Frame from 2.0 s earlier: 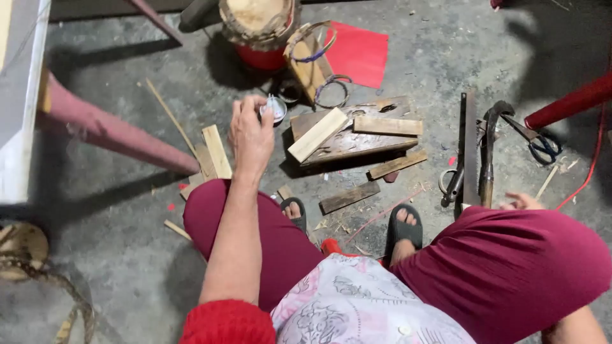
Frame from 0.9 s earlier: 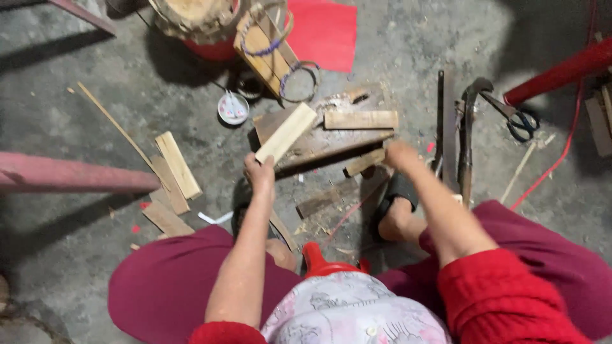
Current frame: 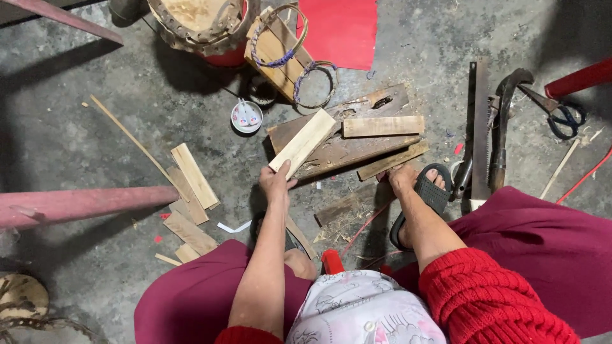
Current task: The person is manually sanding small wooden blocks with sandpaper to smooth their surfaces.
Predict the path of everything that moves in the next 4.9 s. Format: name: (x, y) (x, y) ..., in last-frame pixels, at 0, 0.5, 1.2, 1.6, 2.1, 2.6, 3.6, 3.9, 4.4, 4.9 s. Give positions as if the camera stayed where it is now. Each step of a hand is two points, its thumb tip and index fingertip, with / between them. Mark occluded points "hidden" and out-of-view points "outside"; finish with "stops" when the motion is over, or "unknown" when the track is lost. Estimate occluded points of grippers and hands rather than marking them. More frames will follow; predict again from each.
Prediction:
pale wooden block: (302, 143) (302, 149) (300, 166) (303, 165) (307, 161) (306, 162) (311, 158) (306, 161) (305, 161) (295, 161)
dark red sandpaper: (382, 176) (409, 165) (320, 139) (296, 160) (290, 159) (307, 147) (313, 147) (324, 143) (293, 151) (328, 144)
narrow brown wooden slat: (392, 161) (400, 165) (406, 166) stops
left hand: (287, 161)/(277, 167) (283, 159)/(276, 155) (281, 168)/(279, 169) (278, 167)/(279, 166) (279, 164)/(280, 165) (281, 162)/(283, 162) (275, 161)/(285, 156) (285, 158)/(284, 154) (281, 162)/(277, 158) (273, 166)/(269, 158)
right hand: (394, 169)/(395, 172) (427, 171)/(434, 170) (328, 152)/(323, 141) (307, 181)/(295, 169) (306, 185)/(293, 170) (321, 175)/(306, 158) (323, 175)/(313, 155) (337, 169)/(322, 149) (315, 188)/(297, 160) (343, 169)/(331, 151)

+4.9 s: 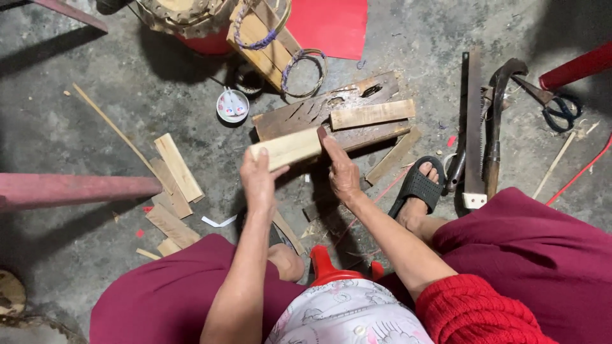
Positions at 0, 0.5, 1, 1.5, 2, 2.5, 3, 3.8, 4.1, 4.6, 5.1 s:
pale wooden block: (286, 149) (297, 152) (288, 150) (288, 151) (306, 138) (330, 142) (293, 145) (296, 146) (291, 146) (284, 144) (275, 140)
dark red sandpaper: (322, 135) (327, 124) (272, 151) (307, 133) (348, 80) (364, 65) (332, 141) (295, 130) (297, 140) (287, 146) (308, 126)
left hand: (262, 153)/(259, 146) (281, 166)/(295, 163) (260, 166)/(265, 158) (266, 164)/(271, 162) (277, 169)/(278, 167) (290, 195)/(309, 184) (274, 152)/(270, 149) (287, 156)/(278, 141) (300, 164)/(285, 141) (285, 159)/(281, 142) (258, 158)/(248, 139)
right hand: (337, 160)/(324, 140) (338, 144)/(330, 126) (284, 182)/(271, 161) (283, 182)/(272, 158) (354, 100)/(357, 79) (369, 91)/(375, 69) (341, 135)/(338, 130) (299, 158)/(289, 139) (304, 165)/(298, 141) (292, 164)/(293, 140) (326, 145)/(313, 127)

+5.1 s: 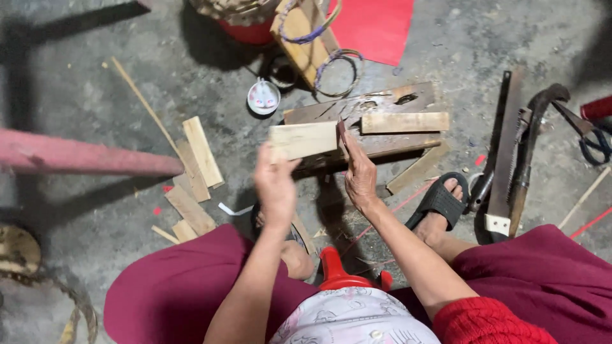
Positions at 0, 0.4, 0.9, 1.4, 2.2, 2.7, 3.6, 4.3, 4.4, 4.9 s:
pale wooden block: (303, 140) (303, 139) (403, 157) (415, 174) (327, 143) (305, 143) (290, 128) stops
dark red sandpaper: (341, 132) (339, 181) hidden hidden (341, 193) (341, 193) (341, 193) hidden hidden hidden
curved billhook knife: (528, 153) (528, 153) (528, 153) (515, 161) (550, 114) (472, 93) (332, 152) stops
left hand: (284, 156)/(276, 137) (262, 144)/(257, 131) (363, 249)/(388, 221) (397, 247)/(411, 243) (309, 144)/(308, 131) (291, 138)/(293, 127) (283, 131)/(285, 127) stops
right hand: (352, 152)/(342, 132) (355, 193)/(341, 175) (468, 143)/(464, 132) (510, 191)/(522, 190) (536, 137)/(553, 126) (474, 127)/(455, 95) (339, 175)/(336, 154) stops

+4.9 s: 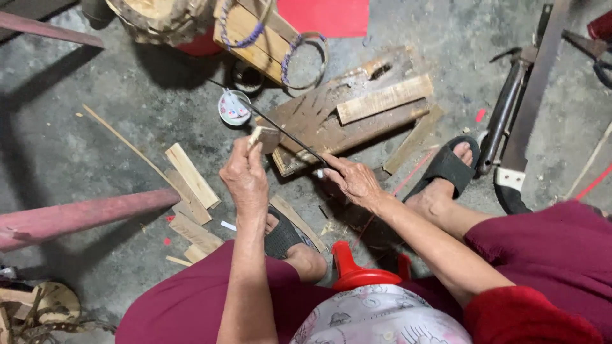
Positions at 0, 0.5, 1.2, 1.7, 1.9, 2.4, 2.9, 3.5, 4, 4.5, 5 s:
pale wooden block: (264, 140) (265, 137) (263, 117) (264, 116) (265, 118) (267, 117) (265, 117) (265, 117) (266, 116) (264, 116) (231, 143)
curved billhook knife: (310, 152) (308, 145) (309, 135) (311, 135) (312, 136) (311, 136) (310, 135) (310, 135) (310, 137) (311, 136) (327, 143)
left hand: (254, 145)/(257, 142) (257, 142)/(260, 139) (260, 118)/(260, 116) (258, 121)/(257, 117) (258, 120)/(257, 117) (260, 120)/(260, 117) (258, 120)/(257, 117) (257, 119)/(258, 116) (257, 120)/(257, 118) (256, 119)/(256, 119) (180, 166)/(160, 165)
right hand: (327, 171)/(320, 152) (328, 165)/(321, 148) (322, 153)/(319, 137) (323, 154)/(318, 138) (324, 154)/(320, 139) (325, 155)/(321, 141) (322, 157)/(319, 142) (322, 154)/(320, 141) (322, 157)/(318, 143) (325, 160)/(323, 147) (341, 169)/(342, 143)

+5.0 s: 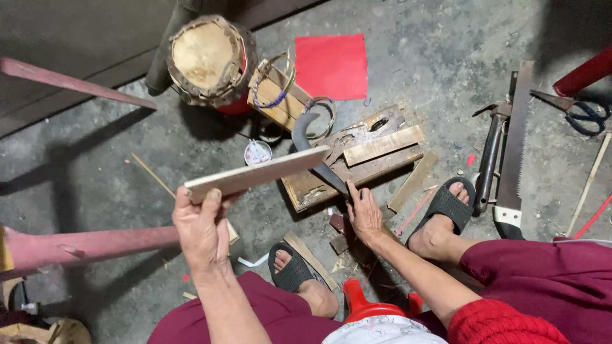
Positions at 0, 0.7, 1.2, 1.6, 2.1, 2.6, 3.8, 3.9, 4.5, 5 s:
pale wooden block: (258, 173) (323, 203) (358, 180) (362, 179) (322, 188) (296, 196) (286, 163) (283, 165) (282, 159) (279, 159)
curved billhook knife: (335, 182) (364, 212) (364, 212) (364, 212) (364, 212) (339, 184) (318, 174) (318, 176) (315, 169) (309, 169)
left hand: (218, 189)/(203, 188) (287, 237)/(281, 226) (299, 208)/(301, 180) (307, 201)/(316, 190) (324, 190)/(319, 180) (282, 190)/(283, 180) (287, 165)/(280, 166) (288, 168)/(279, 166) (280, 159)/(276, 157) (279, 162)/(274, 158)
right hand: (348, 205)/(348, 182) (413, 127)/(346, 147) (413, 131)/(410, 112) (412, 132)/(407, 115) (355, 118)/(337, 120) (348, 213)/(345, 185) (331, 191)/(326, 182) (331, 191)/(325, 182) (328, 186)/(321, 174) (323, 183)/(316, 171)

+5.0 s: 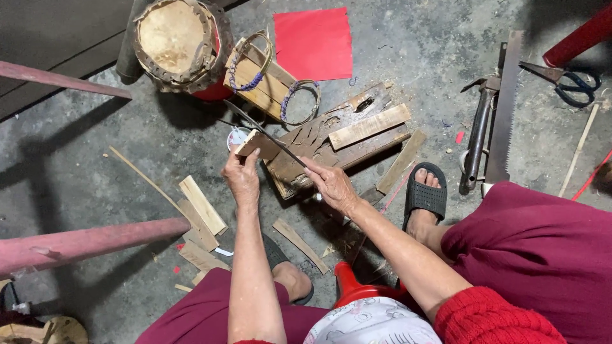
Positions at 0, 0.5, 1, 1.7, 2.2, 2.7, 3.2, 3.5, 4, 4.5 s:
right hand: (306, 170)/(299, 158) (315, 173)/(308, 164) stops

